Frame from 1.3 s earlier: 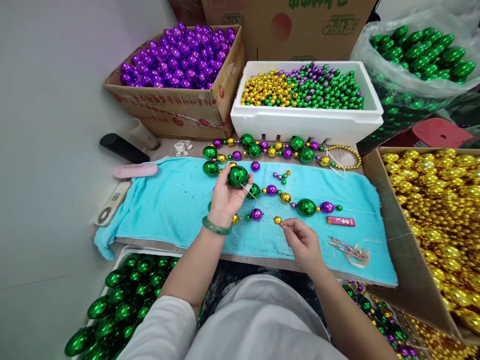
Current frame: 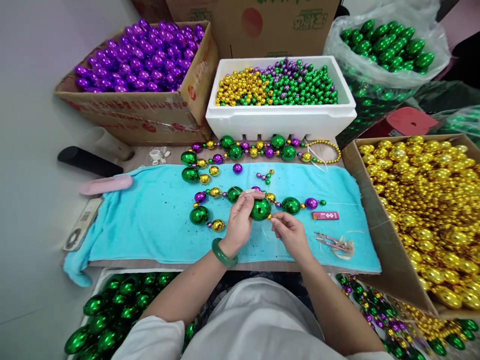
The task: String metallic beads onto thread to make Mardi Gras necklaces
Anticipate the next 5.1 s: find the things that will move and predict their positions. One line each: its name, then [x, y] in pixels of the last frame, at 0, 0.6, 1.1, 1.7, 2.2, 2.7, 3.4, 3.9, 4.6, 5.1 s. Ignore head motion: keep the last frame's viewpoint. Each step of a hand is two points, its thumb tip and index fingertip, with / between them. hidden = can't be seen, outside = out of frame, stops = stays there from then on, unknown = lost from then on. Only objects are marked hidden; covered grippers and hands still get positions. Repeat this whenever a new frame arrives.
large green bead: [260, 208] [294, 192] [285, 197] [278, 200] [276, 201] [269, 206] [272, 234] [276, 234] [246, 226] [227, 222]
small purple bead: [258, 175] [259, 174] [256, 162] [248, 165] [249, 168] [261, 194] [272, 219] [278, 227] [245, 221] [243, 223]
small gold bead: [270, 217] [299, 207] [293, 210] [288, 212] [285, 212] [277, 218] [272, 246] hidden hidden hidden
long needle with thread: [271, 219] [288, 176] [273, 186] [265, 185] [264, 187] [262, 197] [270, 192] [292, 212] [358, 218] [395, 220]
left hand: [250, 196]/[263, 198] [255, 175]/[262, 174] [257, 166]/[260, 157] [250, 169]/[253, 159] [251, 174]/[252, 154] [268, 181]/[268, 184] [280, 167]/[286, 171] [292, 244]/[289, 229] [241, 224]/[242, 210] [237, 226]/[234, 209]
right hand: [271, 218]/[272, 220] [301, 211]/[301, 213] [296, 216]/[296, 219] [291, 218]/[291, 221] [290, 218]/[290, 221] [279, 221]/[279, 222] [274, 208]/[274, 211] [301, 205]/[298, 202] [379, 214]/[378, 210] [433, 216]/[440, 215]

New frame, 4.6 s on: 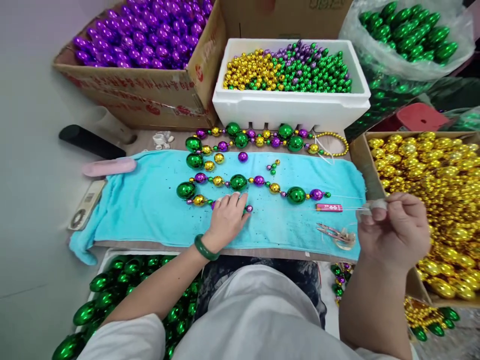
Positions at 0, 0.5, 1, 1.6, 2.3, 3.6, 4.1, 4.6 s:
large green bead: [252, 214] [233, 209] [231, 204] stops
medium gold bead: [209, 166] [209, 166] [218, 167] [234, 170] [234, 170] [247, 177] [253, 177] [258, 178]
long needle with thread: [369, 208] [405, 212] [332, 160] [265, 195] [265, 196] [266, 198] [272, 198] [273, 195]
left hand: [246, 212]/[247, 199] [242, 214]/[238, 197] [214, 169]/[212, 166] [243, 176]/[236, 162] [242, 175]/[237, 162] [247, 180]/[250, 170] [251, 181]/[256, 170] [257, 181]/[262, 171]
right hand: [392, 204]/[391, 200] [445, 209]/[454, 208] [322, 202]/[322, 201] [285, 215]/[281, 218] [287, 218]/[283, 221] [285, 218]/[282, 221] [290, 215]/[285, 218] [288, 212]/[284, 215]

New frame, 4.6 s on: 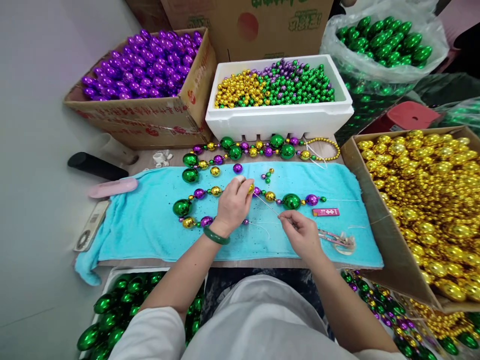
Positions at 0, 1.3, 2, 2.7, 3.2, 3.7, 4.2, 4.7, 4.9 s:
medium gold bead: [251, 188] [291, 204] [281, 206] [290, 201] [283, 204] [275, 204] [276, 202] [302, 197] [304, 198]
medium purple bead: [238, 168] [238, 168] [238, 168] [238, 168] [239, 160] [242, 166] [261, 182] [292, 175] [293, 176]
small green bead: [267, 181] [255, 166] [249, 168] [282, 190] [273, 195] [267, 195] [269, 193] [296, 186] [297, 187]
long needle with thread: [266, 204] [276, 190] [268, 190] [280, 185] [266, 187] [263, 189] [269, 193] [291, 172] [293, 173]
left hand: [250, 191]/[254, 181] [253, 165]/[259, 161] [247, 169]/[246, 165] [236, 168]/[236, 163] [237, 149]/[243, 155] [238, 153]/[248, 158] [267, 184]/[263, 164] [274, 172]/[277, 170] [278, 165]/[280, 166]
right hand: [282, 219]/[279, 223] [299, 215]/[296, 218] [287, 214]/[287, 219] [295, 209]/[294, 213] [289, 213]/[287, 217] [282, 213]/[281, 217] [281, 211]/[281, 213] [306, 206]/[304, 209] [309, 207]/[306, 210]

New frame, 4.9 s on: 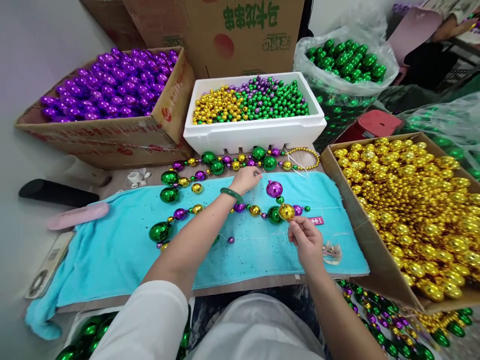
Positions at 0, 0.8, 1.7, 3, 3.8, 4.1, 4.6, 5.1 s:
medium gold bead: [287, 212] [272, 220] [265, 225] hidden hidden [205, 244] [207, 238] [208, 238]
medium purple bead: [275, 189] [256, 196] [253, 203] hidden [228, 240] stops
small green bead: [280, 200] [265, 206] [259, 211] hidden [220, 237] stops
small gold bead: [247, 182] [240, 178] [244, 196] [264, 247] [241, 238] stops
long needle with thread: [274, 187] [259, 201] [253, 208] [275, 245] [335, 233] [329, 231] [343, 225] [311, 196]
left hand: [260, 178]/[262, 179] [238, 173]/[243, 173] [244, 189]/[245, 188] [273, 249]/[272, 245] [210, 242]/[215, 234] [204, 244]/[209, 232] [208, 244]/[212, 234] [178, 193]/[166, 190]
right hand: [291, 222]/[290, 224] [279, 228]/[278, 231] [267, 234]/[271, 229] [276, 240]/[275, 237] [365, 221]/[362, 223] [346, 216]/[346, 217] [362, 210]/[363, 214] [308, 218]/[309, 214]

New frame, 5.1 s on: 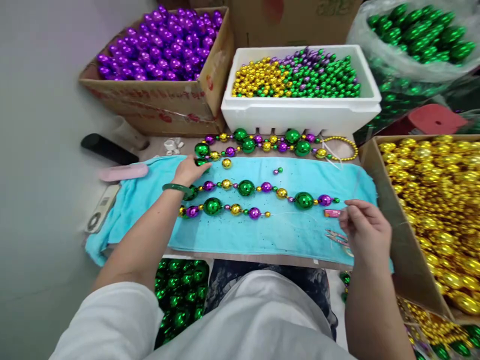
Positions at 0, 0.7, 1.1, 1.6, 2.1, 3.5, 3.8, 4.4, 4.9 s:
large green bead: [200, 162] [243, 181] [245, 183] [245, 187] [260, 204] [277, 191] [284, 197] [311, 207] [312, 202]
long needle with thread: [355, 185] [275, 206] [283, 210] [285, 213] [290, 218] [292, 209] [297, 212] [296, 189] [297, 184]
left hand: [209, 164]/[198, 161] [252, 189]/[246, 168] [251, 191]/[249, 170] [246, 193]/[248, 173] [268, 222]/[266, 192] [287, 208]/[275, 178] [294, 217]/[285, 183] [280, 173]/[277, 172] [280, 160]/[282, 158]
right hand: [347, 206]/[346, 203] [302, 232]/[298, 235] [310, 235]/[305, 237] [314, 239]/[307, 240] [311, 235]/[306, 236] [307, 219]/[303, 221] [306, 218]/[302, 220] [320, 215]/[320, 222] [321, 212]/[319, 218]

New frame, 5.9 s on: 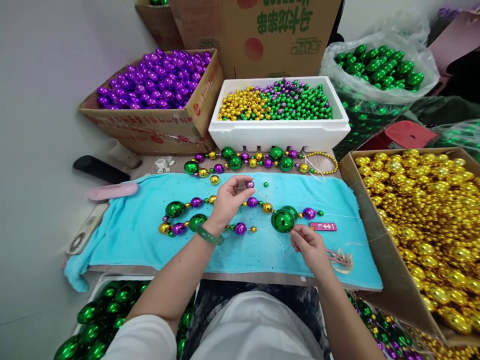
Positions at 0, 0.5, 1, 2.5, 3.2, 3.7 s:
large green bead: [282, 221] [283, 220] [285, 220] [265, 223] [268, 222] [287, 222]
medium gold bead: [215, 179] [215, 179] [216, 178] [240, 192] [252, 199] [276, 202]
small purple bead: [250, 184] [272, 209] [273, 210] [254, 210] [259, 209] [279, 211]
long needle with thread: [268, 205] [269, 205] [269, 205] [251, 205] [259, 209] [278, 211]
left hand: [256, 190]/[252, 179] [240, 180]/[240, 181] [224, 183]/[222, 178] [240, 186]/[238, 184] [256, 196]/[251, 192] [279, 221]/[281, 192]
right hand: [289, 231]/[291, 236] [290, 226]/[292, 233] [295, 228]/[294, 233] [274, 234]/[274, 239] [274, 231]/[277, 237] [293, 229]/[294, 232]

